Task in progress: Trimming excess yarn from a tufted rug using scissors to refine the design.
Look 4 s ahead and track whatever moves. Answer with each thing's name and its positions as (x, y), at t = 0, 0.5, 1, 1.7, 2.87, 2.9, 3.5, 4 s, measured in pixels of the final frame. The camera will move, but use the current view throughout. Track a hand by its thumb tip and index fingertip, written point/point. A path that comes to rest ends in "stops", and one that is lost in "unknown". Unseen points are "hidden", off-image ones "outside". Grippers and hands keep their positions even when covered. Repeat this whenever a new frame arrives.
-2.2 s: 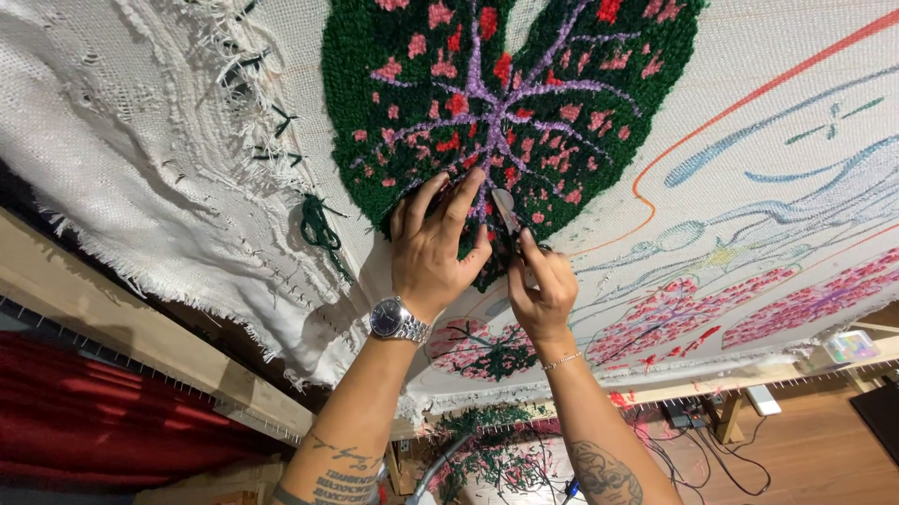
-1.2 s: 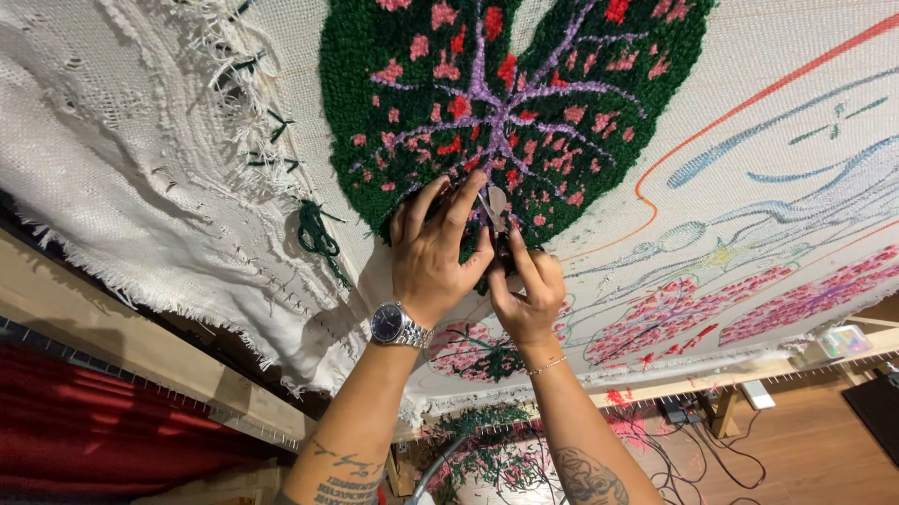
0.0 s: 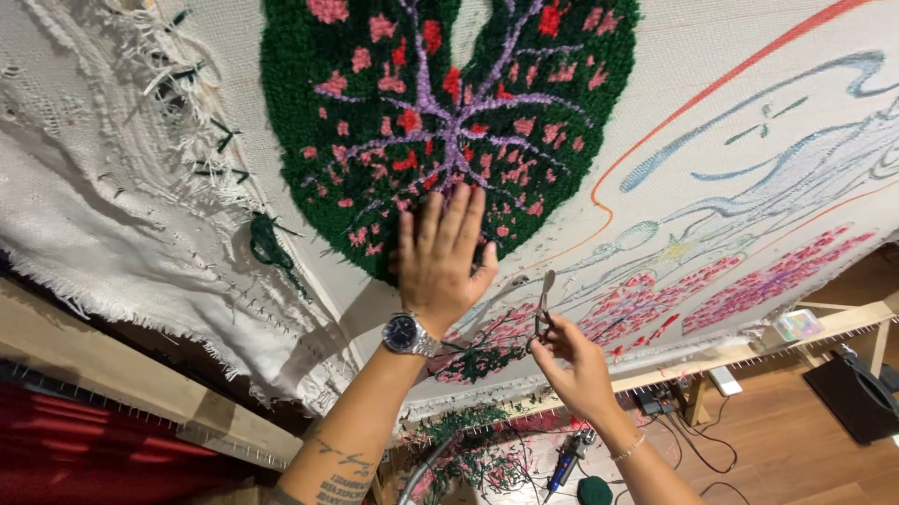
black-handled duckbill scissors: (542, 309) (585, 287) (587, 245) (564, 223) (550, 218) stops
left hand: (487, 238)/(475, 191) (543, 310)/(550, 280) (541, 297)/(557, 236) (485, 186)/(508, 138) (503, 225)/(519, 131) stops
right hand: (534, 346)/(546, 318) (591, 331)/(606, 299) (597, 287)/(616, 258) (581, 251)/(580, 225) (569, 245)/(563, 216) (570, 244)/(563, 216) (573, 248)/(568, 221) (563, 247)/(566, 216)

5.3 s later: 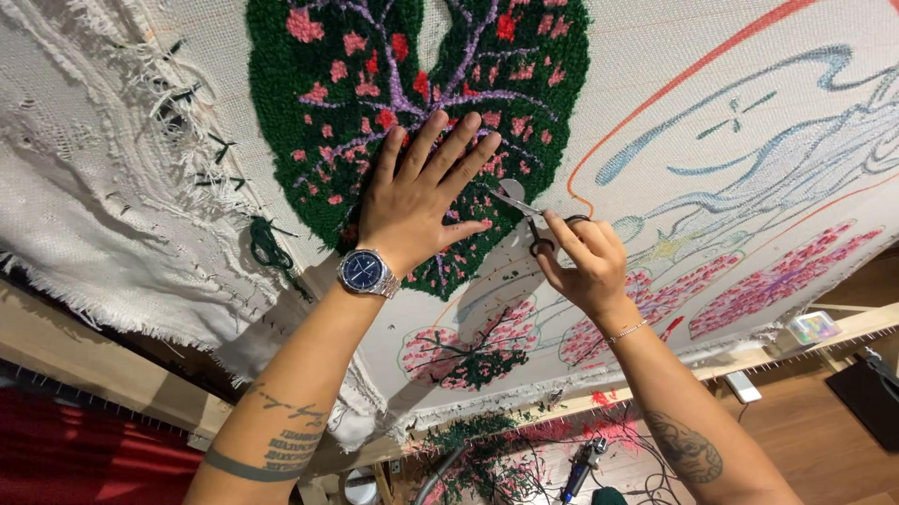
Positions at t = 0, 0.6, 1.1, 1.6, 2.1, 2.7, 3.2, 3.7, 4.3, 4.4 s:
black-handled duckbill scissors: (531, 213) (521, 216) (516, 214) (522, 212) (517, 216) (516, 217) (522, 212) (520, 214) (519, 228) (527, 246)
right hand: (545, 244)/(546, 212) (543, 243)/(533, 213) (538, 240)/(528, 212) (541, 239)/(533, 212) (538, 243)/(528, 216) (530, 248)/(527, 215) (543, 238)/(536, 211) (537, 243)/(534, 211) (540, 251)/(533, 225) (541, 268)/(549, 235)

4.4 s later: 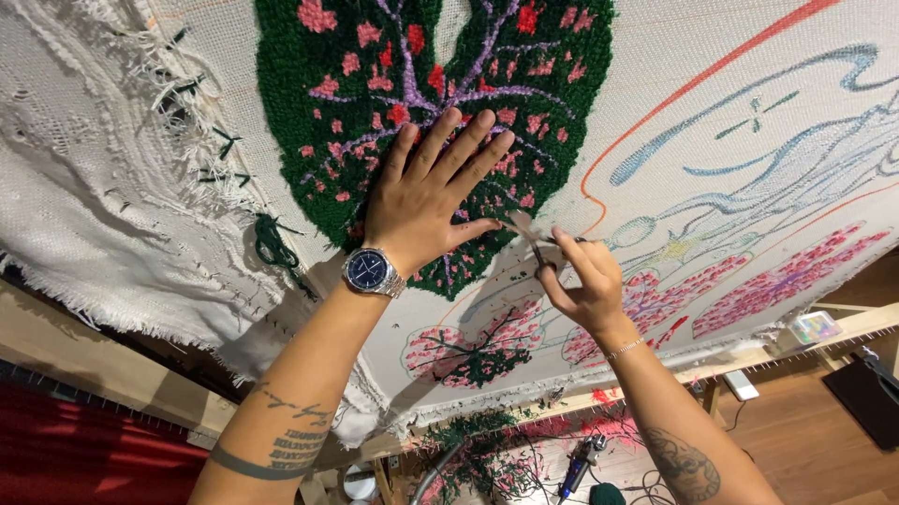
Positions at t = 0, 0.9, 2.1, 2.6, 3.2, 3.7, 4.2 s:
black-handled duckbill scissors: (534, 241) (533, 291) (521, 249) (511, 253) (501, 250) stops
left hand: (500, 223)/(509, 136) (486, 254)/(519, 176) (458, 192)/(485, 154) stops
right hand: (548, 264)/(556, 230) (543, 325)/(548, 294) (539, 274)/(540, 249) (525, 280)/(528, 261) (507, 277)/(517, 254) stops

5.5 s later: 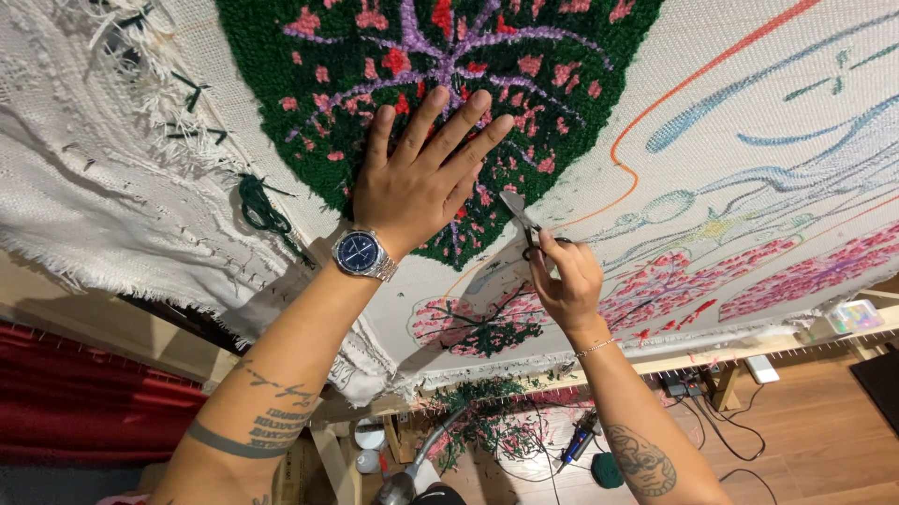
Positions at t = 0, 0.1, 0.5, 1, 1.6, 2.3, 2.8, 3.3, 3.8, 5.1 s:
black-handled duckbill scissors: (527, 224) (521, 226) (517, 225) (512, 233) (506, 234) (501, 238) (502, 238) (509, 245) (508, 240) (502, 248)
left hand: (471, 160)/(502, 123) (469, 158)/(502, 124) (448, 148)/(501, 122) (440, 149)/(501, 124) (444, 149)/(497, 128) (444, 151)/(497, 129) (449, 153)/(498, 130) (448, 152)/(499, 130) (448, 155)/(499, 129) (480, 228)/(479, 172)
right hand: (536, 250)/(543, 229) (531, 257)/(540, 233) (529, 251)/(534, 229) (518, 263)/(528, 243) (519, 259)/(521, 239) (511, 267)/(518, 242) (515, 266)/(519, 243) (519, 273)/(528, 251) (522, 263)/(525, 242) (507, 279)/(520, 258)

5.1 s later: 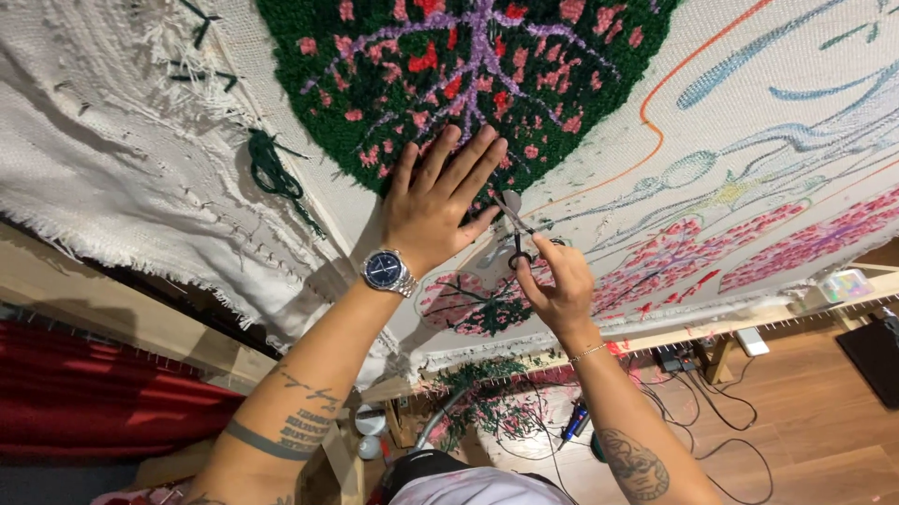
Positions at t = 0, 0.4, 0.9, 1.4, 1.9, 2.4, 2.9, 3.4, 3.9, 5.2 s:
right hand: (521, 258)/(537, 235) (512, 252)/(521, 232) (504, 250)/(519, 229) (514, 250)/(523, 230) (516, 250)/(526, 231) (518, 239)/(528, 220) stops

